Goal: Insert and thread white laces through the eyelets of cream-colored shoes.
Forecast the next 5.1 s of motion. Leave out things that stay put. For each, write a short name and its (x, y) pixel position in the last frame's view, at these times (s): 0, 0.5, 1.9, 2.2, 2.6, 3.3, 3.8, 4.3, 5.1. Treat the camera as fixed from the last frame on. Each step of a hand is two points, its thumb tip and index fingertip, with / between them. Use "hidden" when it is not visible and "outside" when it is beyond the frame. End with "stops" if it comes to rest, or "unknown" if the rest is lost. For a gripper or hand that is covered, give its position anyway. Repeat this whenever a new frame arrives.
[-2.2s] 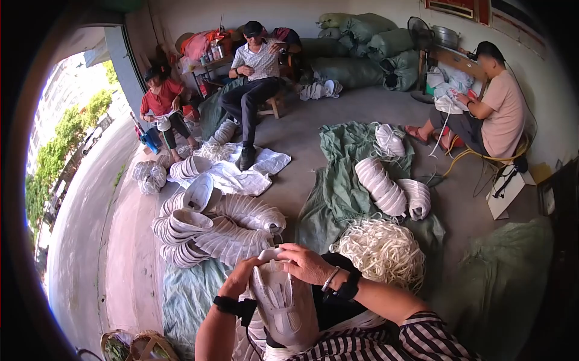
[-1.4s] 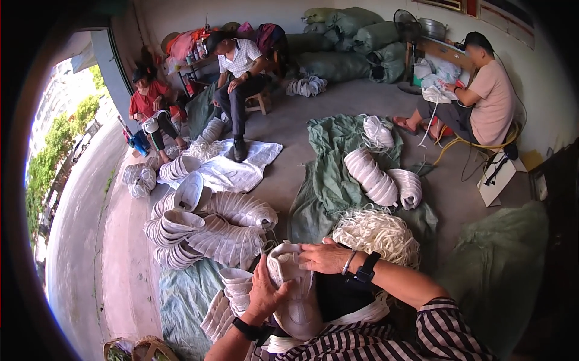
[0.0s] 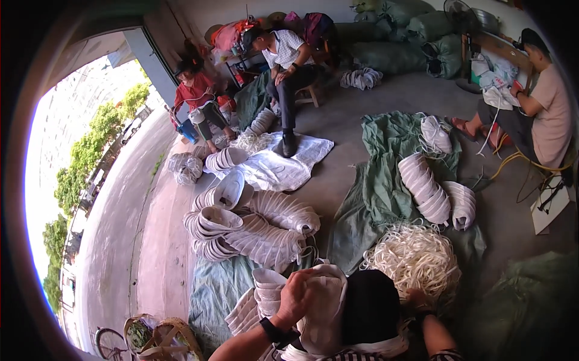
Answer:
white shoelace: hidden hidden (352, 341) (349, 323) (351, 322) (403, 326) (342, 332) (363, 319) (321, 295)
left hand: (317, 286)/(312, 277) (318, 293)/(311, 275) (317, 321)/(323, 310) (323, 303)/(308, 273) (331, 309)/(327, 283) (278, 356)/outside (306, 335)/(315, 335) (322, 338)/(324, 337) (326, 311)/(313, 310)
right hand: (403, 298)/(406, 294) (379, 350)/(375, 344) (351, 330)/(351, 322) (340, 294)/(343, 282) (339, 292)/(339, 280) (529, 218)/(524, 195) (397, 264)/(389, 248) (405, 304)/(405, 299) (318, 282)/(323, 287)

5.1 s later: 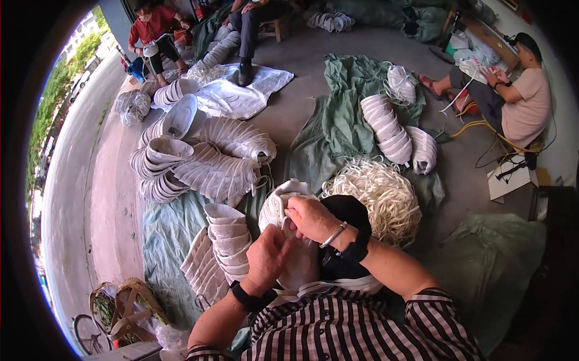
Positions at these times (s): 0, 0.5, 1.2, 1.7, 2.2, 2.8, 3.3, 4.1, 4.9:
cream shoe upper: (291, 235) (288, 234) (291, 234) (287, 230) (288, 235) (288, 235) (288, 235) (287, 223) (290, 225)
white shoelace: (289, 226) (302, 237) (304, 249) (301, 244) (271, 248) (298, 249) (297, 248) (308, 247) (312, 261)
left hand: (296, 244)/(281, 243) (290, 251)/(278, 249) (291, 250)/(279, 249) (286, 253)/(287, 245) (138, 241)/(146, 236) (122, 321)/(125, 318) (129, 252)/(133, 249) (307, 247)/(297, 246) (307, 246)/(300, 244)
right hand: (286, 209)/(291, 216) (309, 239)/(302, 234) (311, 248)/(310, 246) (304, 246)/(306, 242) (364, 255)/(362, 261) (538, 202)/(536, 196) (433, 195)/(435, 179) (315, 249)/(314, 249) (309, 253)/(310, 257)

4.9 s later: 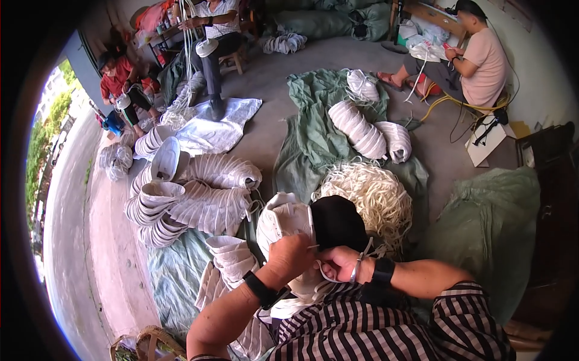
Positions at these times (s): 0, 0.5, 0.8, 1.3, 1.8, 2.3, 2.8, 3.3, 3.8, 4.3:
white shoelace: (318, 262) (314, 263) (313, 260) (315, 262) (314, 264) (316, 266) (309, 252) (313, 251) (310, 252) (303, 252)
left hand: (310, 249)/(304, 249) (311, 247)/(307, 247) (307, 243)/(306, 250) (311, 250)/(308, 249) (304, 259)/(305, 252) (304, 250)/(300, 251) (283, 239)/(287, 231) (274, 245)/(275, 239) (286, 265)/(287, 266) (293, 261)/(291, 264)
right hand: (314, 256)/(315, 258) (317, 250)/(320, 252) (314, 252)/(315, 256) (313, 251)/(313, 256) (313, 253)/(313, 245) (312, 254)/(309, 249) (312, 246)/(313, 245) (407, 155)/(402, 158) (340, 218)/(339, 226) (301, 222)/(295, 231)

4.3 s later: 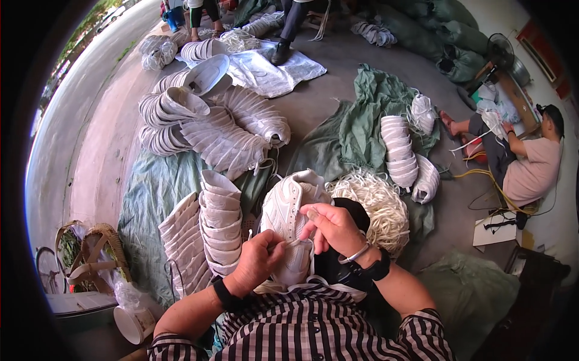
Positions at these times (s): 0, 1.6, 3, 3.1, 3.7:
white shoelace: (299, 240) (297, 239) (292, 236) (292, 236) (310, 236)
left hand: (283, 243)/(279, 244) (281, 243)/(282, 227) (288, 241)/(283, 236) (288, 242)/(284, 236) (305, 212)/(311, 206)
right hand: (315, 212)/(303, 216) (292, 239)/(291, 233) (295, 234)/(294, 229) (296, 233)/(295, 229) (329, 182)/(329, 175)

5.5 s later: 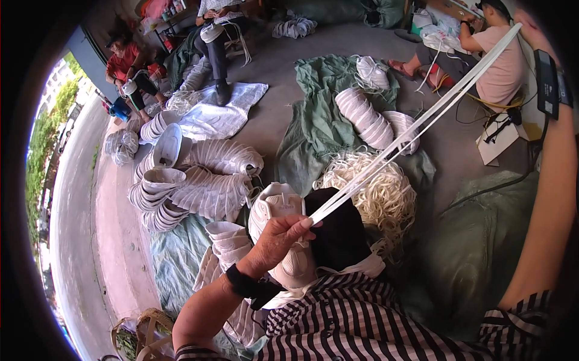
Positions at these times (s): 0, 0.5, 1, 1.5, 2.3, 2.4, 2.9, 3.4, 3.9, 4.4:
cream shoe upper: (282, 230) (282, 230) (280, 232) (277, 232) (283, 236) (280, 236) (264, 220) (280, 233) stops
white shoelace: (398, 146) (304, 215) (297, 225) (295, 223) (295, 213) (290, 194) (280, 218) (285, 208) (284, 217) (287, 212)
left hand: (307, 222)/(318, 228) (309, 236)/(314, 231) (290, 259)/(299, 248) (305, 268)/(303, 265) (294, 282)/(295, 275) (295, 285)/(294, 278) (283, 280)/(282, 261) (285, 253)/(284, 246) (270, 252)/(267, 250) (299, 253)/(300, 246)
right hand: (508, 23)/(505, 18) (308, 213)/(312, 227) (294, 209)/(285, 202) (288, 199)/(286, 203) (280, 183)/(280, 182) (281, 145)/(281, 142) (291, 208)/(282, 202) (280, 193)/(278, 193) (289, 193)/(283, 195) (289, 191)/(283, 192)

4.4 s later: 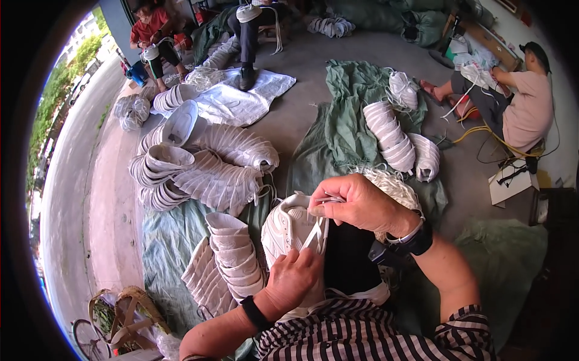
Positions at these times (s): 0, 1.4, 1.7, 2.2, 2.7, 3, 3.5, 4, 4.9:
cream shoe upper: (294, 247) (297, 250) (298, 248) (289, 228) (294, 248) stops
white shoelace: (315, 235) (311, 235) (310, 244) (302, 243) (293, 259) (299, 264) (304, 263) stops
left hand: (311, 272)/(313, 265) (307, 287)/(294, 250) (303, 282)/(296, 251) (313, 252)/(313, 237) (133, 235)/(137, 237) (124, 266)/(127, 267) (262, 238)/(267, 238) (284, 263)/(281, 264) (282, 255)/(282, 261)
right hand: (321, 212)/(313, 211) (309, 208)/(303, 205) (322, 219)/(307, 211) (315, 286)/(309, 279) (465, 175)/(459, 170) (516, 219)/(511, 224) (331, 250)/(334, 250) (327, 259)/(331, 259) (322, 260)/(326, 259)

